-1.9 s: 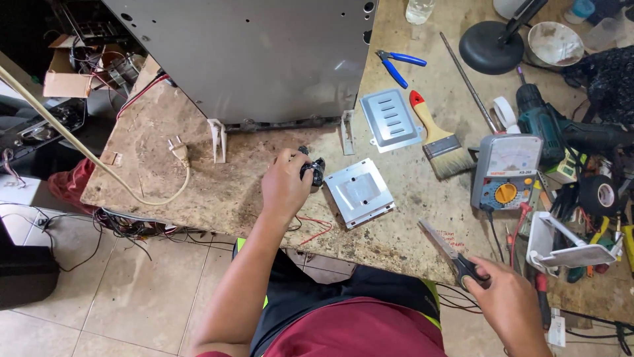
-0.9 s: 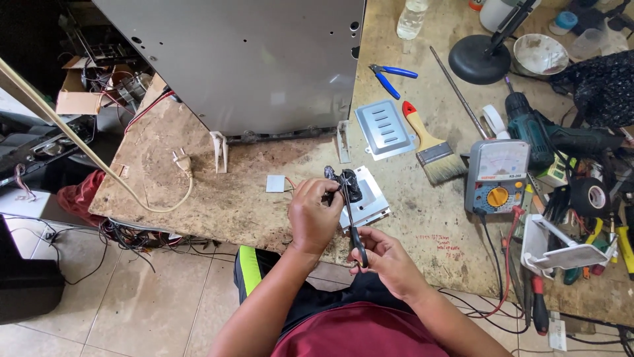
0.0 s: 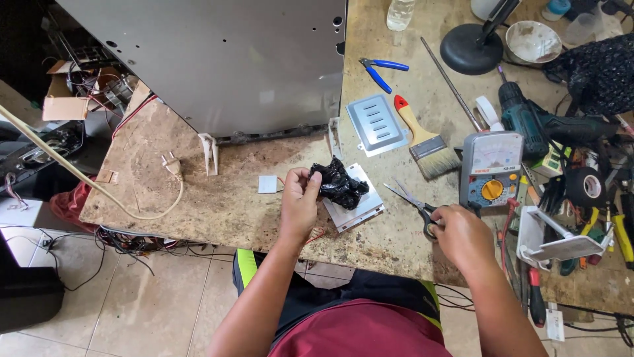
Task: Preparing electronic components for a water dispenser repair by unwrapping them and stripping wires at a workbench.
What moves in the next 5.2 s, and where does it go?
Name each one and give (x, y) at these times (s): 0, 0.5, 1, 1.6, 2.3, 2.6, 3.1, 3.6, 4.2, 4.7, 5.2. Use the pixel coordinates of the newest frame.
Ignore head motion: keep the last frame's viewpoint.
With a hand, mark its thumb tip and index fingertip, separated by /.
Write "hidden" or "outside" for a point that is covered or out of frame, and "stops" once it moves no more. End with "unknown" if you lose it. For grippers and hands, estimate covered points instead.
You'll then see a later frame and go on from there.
black and green handled scissors: (419, 206) (423, 209) (423, 209) (423, 209) (423, 209) (423, 209) (417, 209) (426, 217) (426, 223) (395, 242) (374, 245)
black plastic bubble wrap packaging: (339, 184) (337, 190) (337, 205) (342, 197) (346, 199) (353, 197) (342, 187) (338, 184) (338, 187) (334, 186) (333, 189)
left hand: (314, 173)/(311, 177) (314, 180)/(313, 184) (299, 176)/(303, 181) (361, 211)/(334, 190) (361, 215)/(347, 193) (364, 208)/(351, 187) (337, 185)/(341, 178) (328, 180)/(336, 181) (343, 193)/(334, 178) (333, 186)/(322, 175) (333, 188)/(331, 178)
right hand: (434, 230)/(435, 222) (351, 217)/(352, 210) (363, 214)/(361, 201) (365, 205)/(363, 210) (365, 210)/(364, 212) (376, 207)/(373, 213) (427, 228)/(426, 213) (439, 233)/(439, 218) (446, 245)/(445, 228) (403, 275)/(400, 244) (386, 273)/(381, 248)

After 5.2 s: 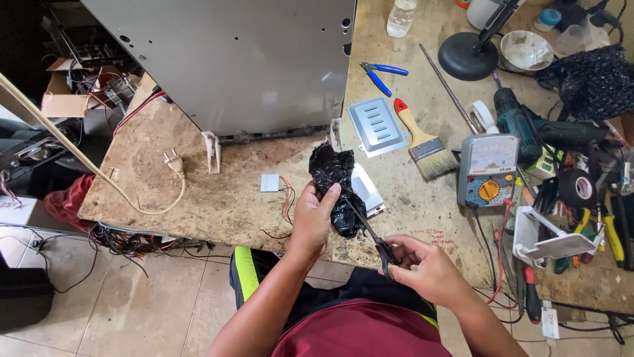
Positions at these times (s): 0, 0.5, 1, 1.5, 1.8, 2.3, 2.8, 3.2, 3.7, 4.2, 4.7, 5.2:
black and green handled scissors: (377, 240) (377, 233) (380, 228) (408, 220) (436, 217) (453, 220) stops
black plastic bubble wrap packaging: (337, 186) (339, 187) (346, 192) (342, 195) (346, 193) (387, 133) (362, 137) (357, 183) (369, 194) (370, 202) (375, 204) (359, 190)
left hand: (338, 185)/(335, 176) (341, 186)/(339, 175) (345, 192)/(347, 184) (342, 190)/(342, 181) (350, 185)/(344, 177) (393, 130)/(384, 137) (364, 124)/(335, 135) (336, 165)/(337, 167) (345, 175)/(349, 172) (353, 175)/(355, 177) (360, 183)/(349, 178) (322, 177)/(331, 177)
right hand: (388, 270)/(382, 245) (384, 264)/(381, 237) (393, 255)/(385, 228) (403, 247)/(405, 219) (448, 241)/(451, 232) (273, 327)/(268, 264) (423, 137)/(430, 117) (363, 173)/(362, 174) (401, 167)/(394, 176) (370, 174)/(369, 169) (377, 153)/(373, 161) (378, 171)/(383, 169)

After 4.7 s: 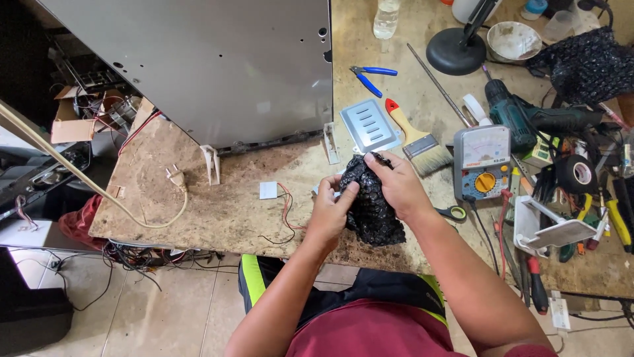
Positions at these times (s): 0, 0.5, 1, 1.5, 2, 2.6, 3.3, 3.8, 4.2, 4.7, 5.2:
black plastic bubble wrap packaging: (369, 201) (355, 190) (347, 172) (318, 162) (316, 167) stops
white square Peltier module with wires: hidden (336, 194) (340, 193) (362, 192) (351, 201) (351, 203) (386, 197) (412, 205) (390, 210) (374, 221) (390, 239)
left hand: (353, 182)/(343, 179) (316, 179)/(326, 179) (319, 176)/(326, 171) (293, 154)/(254, 144) (343, 201)/(338, 197) (332, 197)/(332, 192) (255, 189)/(250, 188) (237, 190)/(230, 193) (231, 198)/(228, 199) (277, 209)/(271, 201) (341, 218)/(331, 199)
right hand: (365, 151)/(362, 159) (368, 169)/(373, 167) (335, 200)/(344, 179) (359, 194)/(364, 185) (350, 202)/(357, 197) (363, 197)/(360, 196) (389, 202)/(389, 199) (426, 212)/(424, 207) (394, 223)/(392, 219) (379, 238)/(380, 232) (394, 254)/(393, 245)

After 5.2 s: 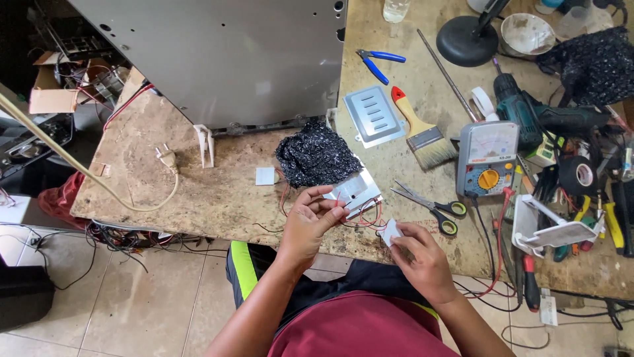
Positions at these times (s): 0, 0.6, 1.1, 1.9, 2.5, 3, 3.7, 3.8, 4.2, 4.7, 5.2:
white square Peltier module with wires: (390, 233) (389, 235) (391, 235) (389, 234) (390, 234) (391, 232) (452, 224) (463, 216) (340, 234) (316, 246) (317, 246)
left hand: (342, 210)/(332, 190) (368, 210)/(356, 198) (375, 213)/(363, 200) (364, 210)/(353, 197) (364, 216)/(361, 194) (349, 203)/(339, 185) (288, 234)/(284, 224) (298, 265)/(300, 258) (275, 275)/(270, 252) (310, 258)/(307, 245) (314, 254)/(309, 246)
right hand: (392, 248)/(392, 240) (411, 237)/(405, 234) (386, 207)/(389, 205) (383, 205)/(384, 205) (380, 209)/(379, 198) (404, 205)/(400, 197) (456, 227)/(457, 219) (469, 214)/(467, 207) (337, 236)/(336, 218) (323, 255)/(319, 218) (322, 264)/(324, 221)

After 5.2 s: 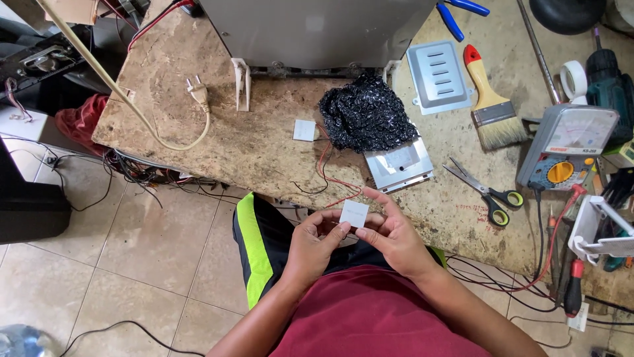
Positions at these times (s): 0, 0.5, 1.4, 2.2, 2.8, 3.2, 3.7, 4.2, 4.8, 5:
white square Peltier module with wires: (354, 214) (371, 202) (414, 199) (414, 200) (404, 200) (403, 206) (396, 206) stops
white square Peltier module with wires: (304, 130) (304, 130) hidden (307, 153) (355, 200) (350, 203) (347, 206) (355, 208) (369, 205) (367, 201)
left hand: (349, 222)/(344, 213) (327, 195)/(319, 185) (319, 135)/(326, 131) (289, 140)/(292, 132) (348, 219)/(362, 221) (343, 235)/(353, 224) (345, 227)/(345, 224) (356, 231)/(351, 225) (369, 226)/(364, 221) (369, 222)/(363, 217)
right hand: (357, 234)/(364, 189) (373, 217)/(373, 185) (426, 207)/(414, 188) (430, 210)/(421, 191) (418, 212)/(413, 194) (417, 218)/(404, 202) (405, 221)/(401, 204) (400, 223)/(401, 208) (402, 221)/(404, 204) (401, 221)/(405, 204)

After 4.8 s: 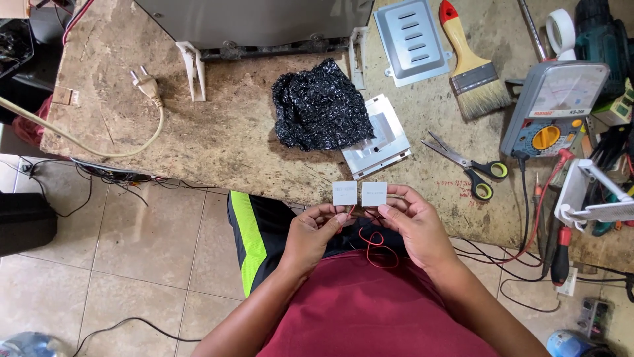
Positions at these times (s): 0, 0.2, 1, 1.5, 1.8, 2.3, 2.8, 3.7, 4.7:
white square Peltier module with wires: (373, 194) (374, 194) (375, 190) (374, 191) (373, 191) (372, 191) (372, 191) (374, 189) (369, 181)
white square Peltier module with wires: (345, 193) (343, 190) (345, 191) (346, 191) (346, 192) (345, 193) (344, 191) (297, 131) (315, 89)
left hand: (347, 216)/(342, 210) (346, 212)/(341, 206) (345, 213)/(340, 207) (345, 213)/(340, 207) (346, 213)/(340, 208) (345, 213)/(339, 208) (345, 213)/(340, 207) (302, 163)/(297, 153) (314, 106)/(307, 91)
right hand: (380, 207)/(381, 189) (379, 208)/(382, 189) (381, 204)/(383, 186) (381, 203)/(382, 187) (380, 204)/(382, 186) (380, 205)/(382, 187) (380, 204)/(381, 186) (381, 204)/(382, 186) (382, 190)/(379, 176)

